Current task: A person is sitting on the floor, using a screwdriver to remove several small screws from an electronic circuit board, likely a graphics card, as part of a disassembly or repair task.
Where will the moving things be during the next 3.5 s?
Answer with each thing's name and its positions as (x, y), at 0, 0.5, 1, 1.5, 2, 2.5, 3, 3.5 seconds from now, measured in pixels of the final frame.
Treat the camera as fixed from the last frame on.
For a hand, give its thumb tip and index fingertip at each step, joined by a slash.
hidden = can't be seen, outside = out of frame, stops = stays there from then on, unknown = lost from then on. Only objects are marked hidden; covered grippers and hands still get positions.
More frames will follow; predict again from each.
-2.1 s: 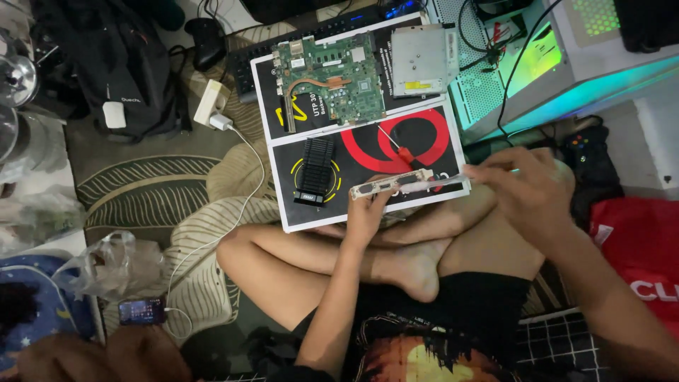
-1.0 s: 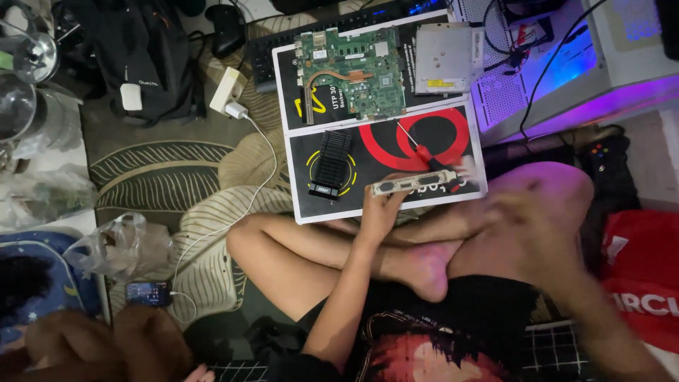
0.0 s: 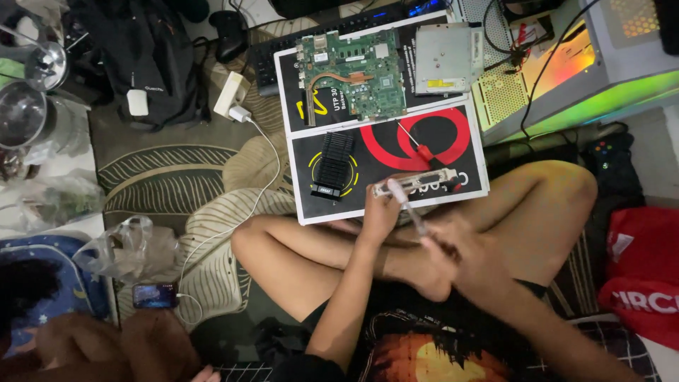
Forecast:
small black graphics card: (415, 181) (410, 182) (412, 182) (410, 178) (400, 160) (410, 137) (426, 151) (430, 154)
toothbrush: (418, 221) (477, 193) (467, 184) (456, 171) (482, 174) (494, 178) (459, 175) (469, 195)
left hand: (407, 194)/(408, 184) (409, 188)/(415, 182) (410, 188)/(412, 186) (414, 186)/(418, 180) (409, 174)/(402, 168) (388, 165)/(390, 150) (410, 181)/(411, 152) (411, 187)/(408, 158)
right hand: (427, 249)/(422, 232) (519, 207)/(498, 191) (512, 191)/(495, 178) (502, 185)/(479, 161) (510, 195)/(505, 181) (501, 202)/(499, 184) (471, 197)/(466, 178) (484, 190)/(500, 207)

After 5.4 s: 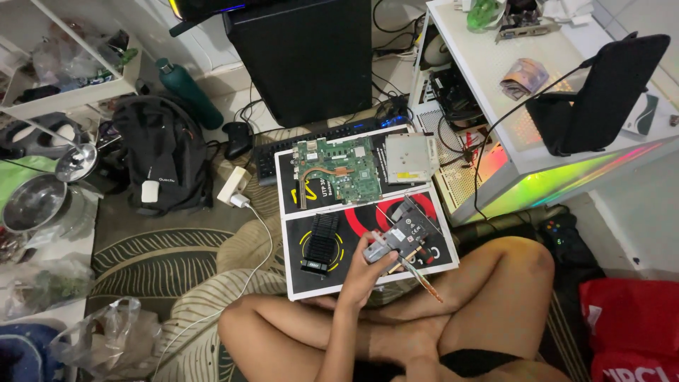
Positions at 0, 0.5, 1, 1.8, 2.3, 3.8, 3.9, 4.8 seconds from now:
toothbrush: (416, 274) (416, 275) (422, 274) (430, 262) (425, 261) (434, 261) (436, 257) (432, 241)
left hand: (401, 252)/(386, 238) (401, 253)/(386, 237) (400, 258)/(395, 231) (396, 265)/(392, 237) (391, 265)/(382, 246) stops

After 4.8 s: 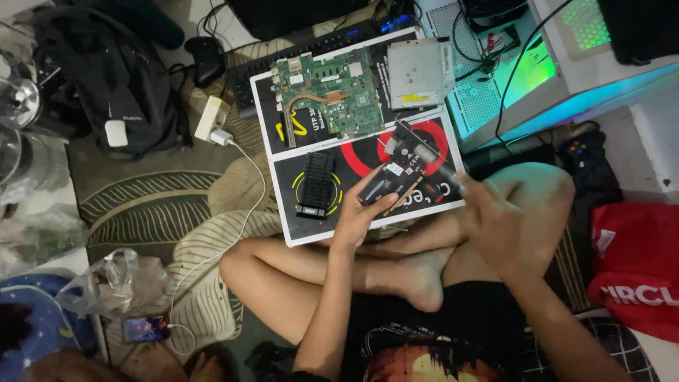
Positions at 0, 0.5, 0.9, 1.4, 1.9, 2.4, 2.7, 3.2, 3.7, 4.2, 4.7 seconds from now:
small black graphics card: (399, 169) (401, 168) (400, 166) (400, 164) (400, 165) (400, 169) (400, 168) (402, 169) (394, 167) (374, 202) (397, 213)
toothbrush: (446, 173) (450, 168) (416, 185) (427, 182) (433, 182) (433, 183) (443, 171) (440, 176) (430, 199) (438, 221) (431, 194)
left hand: (394, 200)/(388, 167) (397, 206)/(390, 167) (397, 204)/(390, 166) (400, 200)/(389, 165) (395, 203)/(390, 166) (397, 204)/(390, 168) (400, 204)/(388, 169) (401, 203)/(389, 169) (396, 207)/(381, 174) (367, 198)/(376, 193) (403, 222)/(391, 184)
right hand: (455, 183)/(501, 215) (462, 179)/(509, 215) (453, 210)/(443, 192) (463, 211)/(444, 183) (457, 207)/(448, 183) (455, 210)/(450, 189) (449, 194)/(468, 202) (457, 198)/(479, 213) (455, 223)/(448, 204) (461, 229)/(459, 228) (457, 210)/(453, 207)

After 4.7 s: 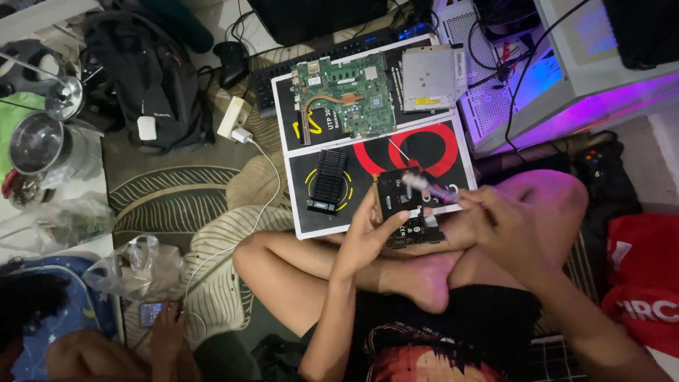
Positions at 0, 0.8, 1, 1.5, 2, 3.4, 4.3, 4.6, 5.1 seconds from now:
small black graphics card: (406, 207) (391, 197) (393, 192) (393, 192) (363, 180) (403, 184) stops
toothbrush: (440, 192) (411, 219) (402, 228) (445, 212) (470, 208) (438, 195) (415, 212) (427, 205) (435, 196)
left hand: (412, 216)/(401, 179) (395, 208)/(404, 186) (392, 213)/(405, 187) (399, 200)/(393, 185) (375, 201)/(367, 180) (396, 197)/(389, 198) stops
right hand: (466, 209)/(462, 205) (433, 250)/(422, 225) (426, 255)/(412, 229) (457, 243)/(452, 220) (470, 239)/(474, 215) (450, 225)/(449, 213) (427, 232)/(426, 227) (452, 222)/(444, 211) (457, 220)/(456, 203)

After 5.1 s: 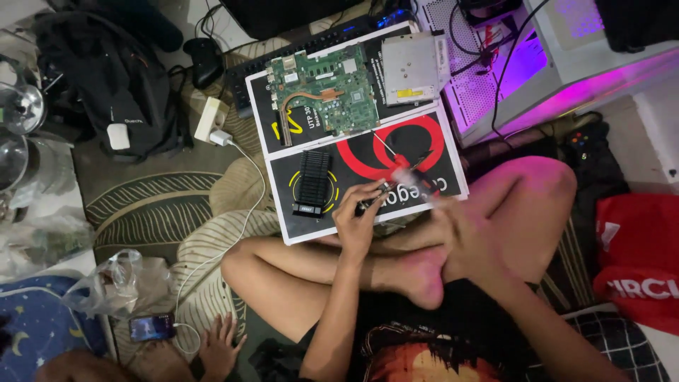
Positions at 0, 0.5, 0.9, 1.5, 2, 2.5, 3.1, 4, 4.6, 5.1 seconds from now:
small black graphics card: (390, 184) (380, 170) (383, 177) (388, 177) (383, 178) (390, 178) (393, 179) (438, 195) (400, 167) (399, 166)
toothbrush: (423, 192) (427, 170) (417, 167) (415, 181) (427, 174) (425, 169) (399, 192) (512, 176) (485, 153) (429, 169)
left hand: (386, 195)/(379, 196) (363, 182)/(355, 173) (361, 184)/(358, 180) (346, 182)/(359, 189) (344, 180)/(357, 185) (350, 182)/(360, 192) (351, 182)/(361, 193) (394, 205)/(404, 205) (368, 147)/(363, 173) (360, 163)/(372, 164)
right hand: (447, 216)/(445, 198) (437, 195)/(434, 186) (430, 195)/(421, 188) (428, 205)/(421, 194) (436, 207)/(431, 191) (432, 197)/(428, 193) (421, 213)/(414, 215) (470, 189)/(462, 185) (470, 177)/(467, 160) (455, 191)/(440, 170)

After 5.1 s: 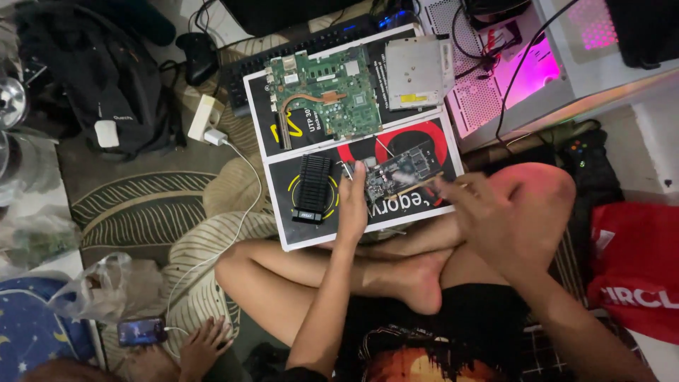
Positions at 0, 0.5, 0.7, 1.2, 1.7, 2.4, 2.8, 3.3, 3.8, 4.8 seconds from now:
toothbrush: (429, 178) (438, 182) (424, 196) (431, 196) (431, 191) (419, 195) (457, 176) (450, 173) (445, 175) (458, 168)
left hand: (358, 169)/(370, 170) (358, 168)/(370, 170) (358, 164)/(367, 163) (362, 156)/(359, 159) (360, 158)/(367, 159) (360, 156)/(362, 156) (359, 156)/(361, 153) (359, 163)/(370, 164) stops
right hand: (454, 202)/(440, 180) (465, 205)/(451, 180) (460, 214)/(444, 191) (464, 202)/(446, 190) (454, 208)/(440, 190) (443, 203)/(429, 195) (472, 191)/(464, 185) (479, 187)/(468, 171) (474, 183)/(460, 177) (481, 184)/(467, 167)

